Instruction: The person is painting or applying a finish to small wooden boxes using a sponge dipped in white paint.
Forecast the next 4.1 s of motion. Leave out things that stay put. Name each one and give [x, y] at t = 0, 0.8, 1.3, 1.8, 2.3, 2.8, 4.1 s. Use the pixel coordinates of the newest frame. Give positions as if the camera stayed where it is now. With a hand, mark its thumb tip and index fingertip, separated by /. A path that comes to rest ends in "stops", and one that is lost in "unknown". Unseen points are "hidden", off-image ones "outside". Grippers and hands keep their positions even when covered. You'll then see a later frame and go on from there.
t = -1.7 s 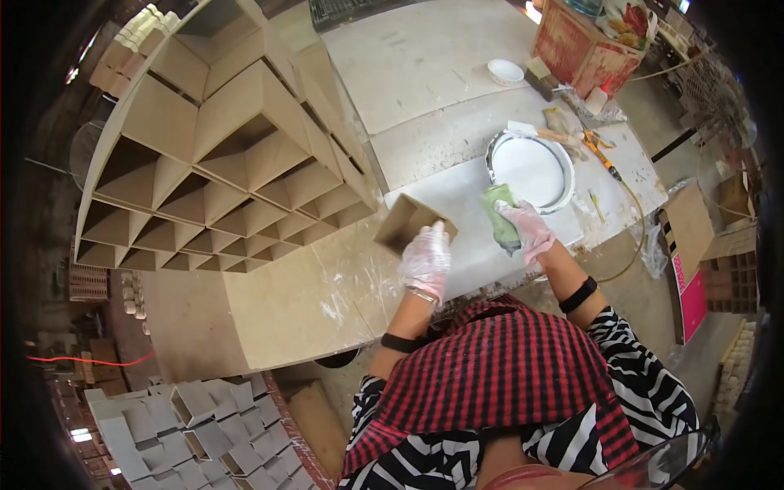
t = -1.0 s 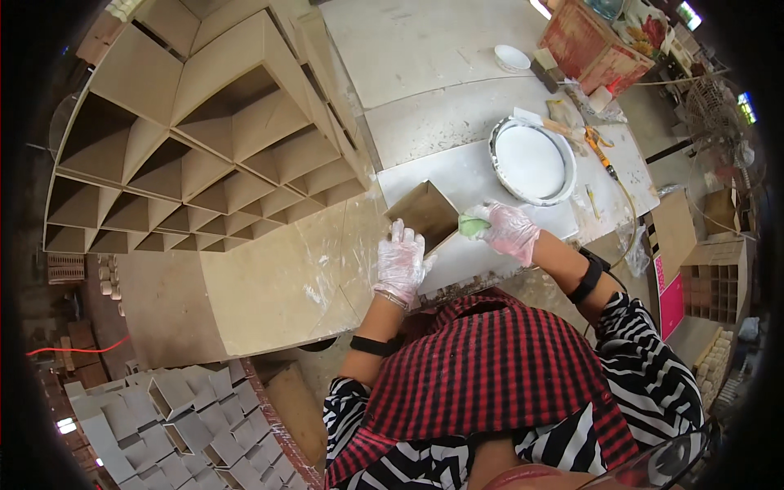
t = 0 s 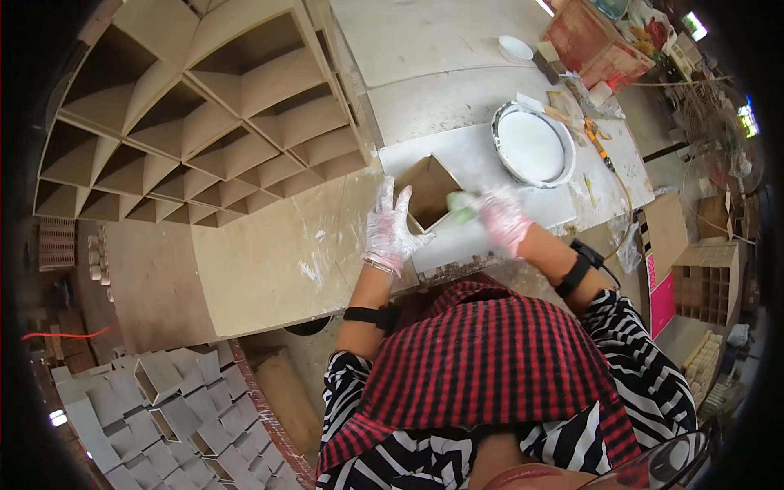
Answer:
small open wooden box: [428, 195] [418, 210] [424, 211] [426, 208] [432, 198] [428, 194] [424, 196]
green sponge: [462, 206] [391, 178] [401, 190] [397, 194] [407, 175] [453, 176] [473, 168]
left hand: [427, 237]/[406, 187] [431, 225]/[396, 188] [441, 233]/[396, 183] [442, 239]/[390, 183] [438, 237]/[385, 186] [436, 236]/[383, 186] [418, 183]/[435, 169]
right hand: [466, 208]/[454, 204] [404, 188]/[390, 170] [408, 207]/[404, 195] [411, 186]/[397, 178] [438, 175]/[425, 166] [458, 188]/[447, 176] [467, 168]/[468, 134]

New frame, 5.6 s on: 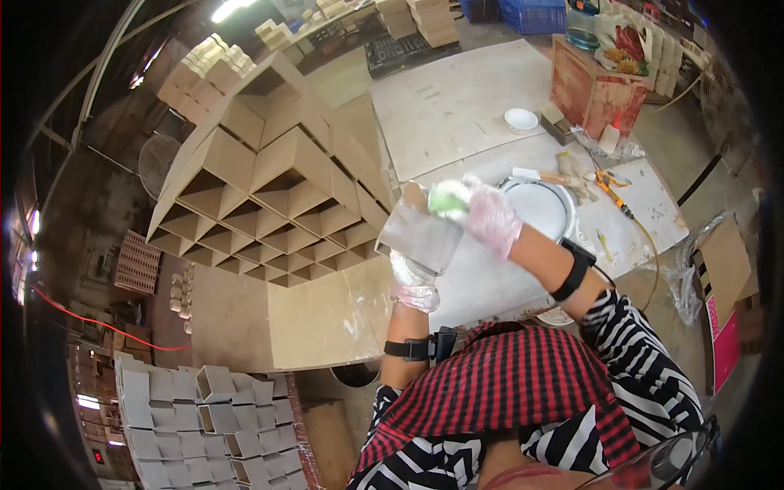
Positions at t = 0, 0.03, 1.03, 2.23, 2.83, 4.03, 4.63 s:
small open wooden box: [420, 232] [422, 231] [430, 246] [425, 246] [427, 252] [427, 233] [428, 230]
green sponge: [447, 197] [449, 194] [421, 211] [459, 256] [426, 236] [479, 206] [452, 219]
left hand: [412, 227]/[421, 206] [422, 226]/[426, 205] [409, 236]/[424, 214] [465, 235]/[444, 219] [414, 228]/[422, 210] [412, 236]/[423, 212] [402, 225]/[421, 204]
right hand: [441, 221]/[437, 205] [446, 212]/[443, 195] [425, 224]/[412, 211] [465, 262]/[448, 244] [447, 243]/[423, 231] [472, 206]/[463, 193] [467, 230]/[452, 204]

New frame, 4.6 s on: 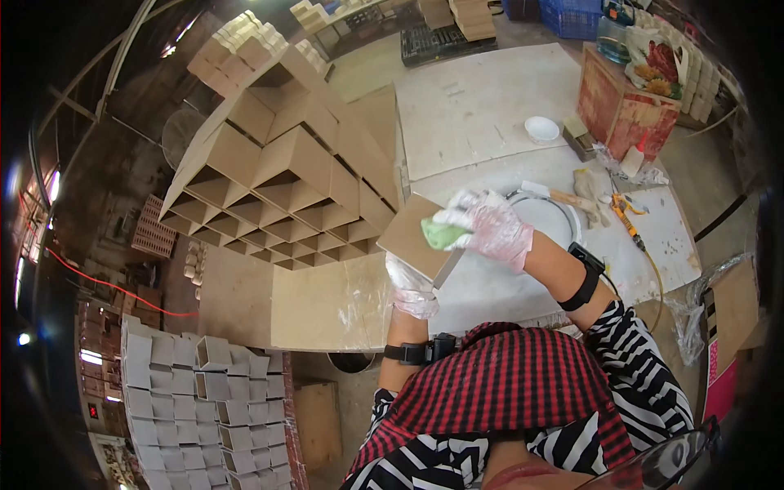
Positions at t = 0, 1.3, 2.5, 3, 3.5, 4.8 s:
small open wooden box: [419, 240] [422, 223] [415, 249] [423, 257] [405, 245] [414, 254]
green sponge: [442, 233] [436, 242] [418, 244] [382, 231] [388, 283] [415, 233]
left hand: [393, 232]/[415, 213] [384, 224]/[412, 203] [383, 227]/[413, 219] [391, 233]/[415, 225] [380, 237]/[409, 239] [379, 237]/[406, 227]
right hand: [457, 245]/[444, 218] [440, 257]/[437, 236] [430, 257]/[415, 242] [385, 254]/[378, 237] [391, 280]/[377, 266] [412, 250]/[411, 231]

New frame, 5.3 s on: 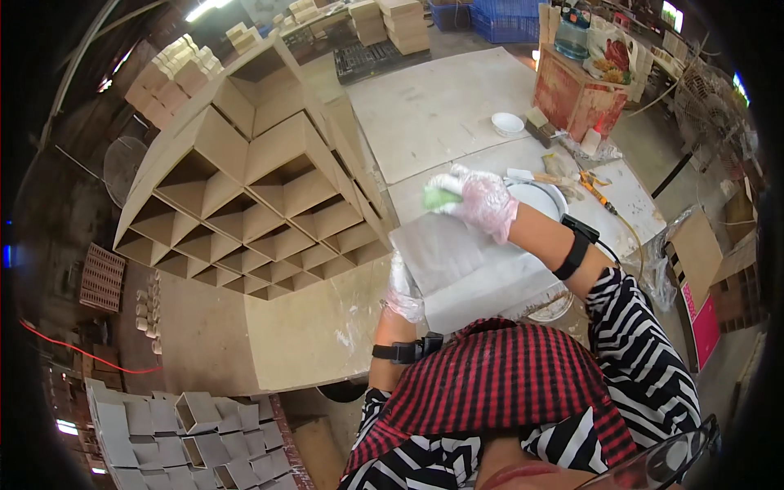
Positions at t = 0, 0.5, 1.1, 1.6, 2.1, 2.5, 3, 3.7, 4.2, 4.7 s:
small open wooden box: [437, 250] [444, 251] [427, 245] [427, 244] [434, 231] [449, 229] [458, 241] [440, 234] [420, 226] [419, 228]
green sponge: [440, 197] [436, 159] [505, 207] [521, 224] [552, 210] [486, 235] [446, 202] [460, 279] [464, 228] [463, 219]
left hand: [400, 235]/[422, 223] [407, 240]/[427, 231] [406, 248]/[418, 232] [398, 242]/[418, 228] [397, 229]/[423, 214] [416, 221]/[441, 210] [413, 224]/[438, 215] [410, 226]/[435, 216] [388, 220]/[410, 206] [392, 228]/[411, 212]
right hand: [448, 234]/[433, 224] [436, 175]/[426, 156] [502, 216]/[510, 211] [523, 230]/[528, 222] [548, 193]/[538, 203] [489, 233]/[478, 213] [454, 218]/[443, 198] [467, 286]/[442, 274] [469, 254]/[458, 230] [459, 229]/[460, 207]

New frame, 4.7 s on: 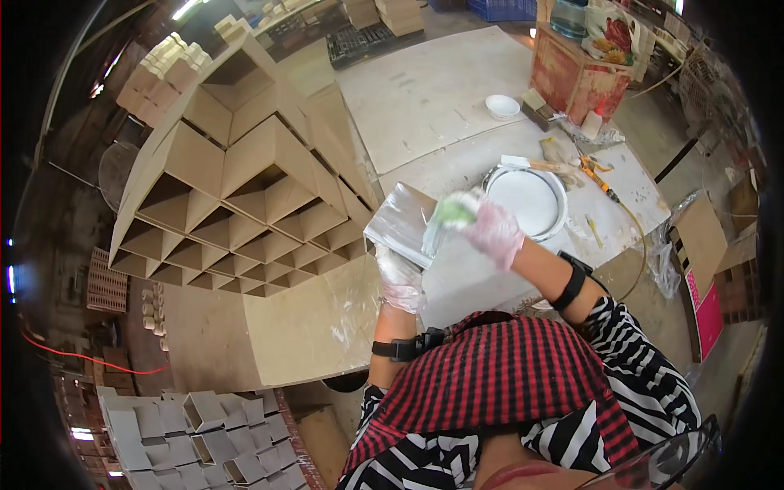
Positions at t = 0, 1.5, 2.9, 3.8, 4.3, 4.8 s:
small open wooden box: [405, 225] [438, 250] [421, 229] [401, 230] [429, 241] [425, 237]
green sponge: [451, 216] [421, 232] [462, 185] [423, 250] [433, 201] [428, 273]
left hand: [378, 227]/[397, 208] [414, 229]/[430, 217] [398, 230]/[414, 212] [407, 224]/[408, 207] [418, 225]/[428, 209] [404, 237]/[436, 224]
right hand: [447, 226]/[448, 202] [430, 253]/[406, 232] [452, 185]/[455, 170] [435, 253]/[418, 227] [445, 242]/[423, 228] [428, 267]/[406, 256]

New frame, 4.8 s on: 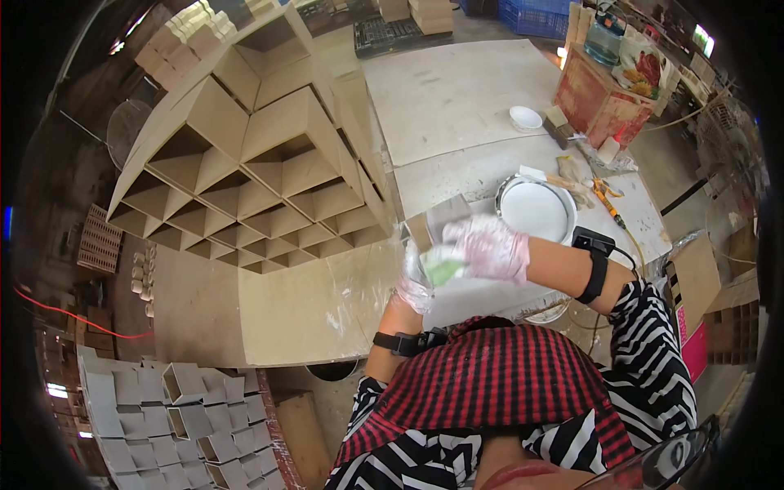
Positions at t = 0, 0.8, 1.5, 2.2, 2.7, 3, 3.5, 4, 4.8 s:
small open wooden box: [442, 233] [446, 246] [452, 250] [424, 228] [406, 227] [422, 224] [429, 219] [437, 232] [432, 234]
green sponge: [442, 268] [446, 216] [431, 217] [446, 292] [472, 246] [488, 216] [495, 220] [496, 210] [429, 282]
left hand: [421, 230]/[454, 221] [423, 222]/[448, 216] [423, 220]/[448, 210] [394, 211]/[423, 200] [379, 215]/[397, 198] [388, 211]/[410, 193] [392, 216]/[415, 195] [410, 224]/[432, 209] [403, 229]/[434, 218]
right hand: [443, 262]/[423, 248] [446, 237]/[430, 216] [439, 234]/[424, 209] [449, 304]/[427, 283] [474, 255]/[460, 235] [492, 200]/[479, 196] [504, 200]/[487, 205] [490, 206]/[489, 191] [443, 278]/[420, 269]

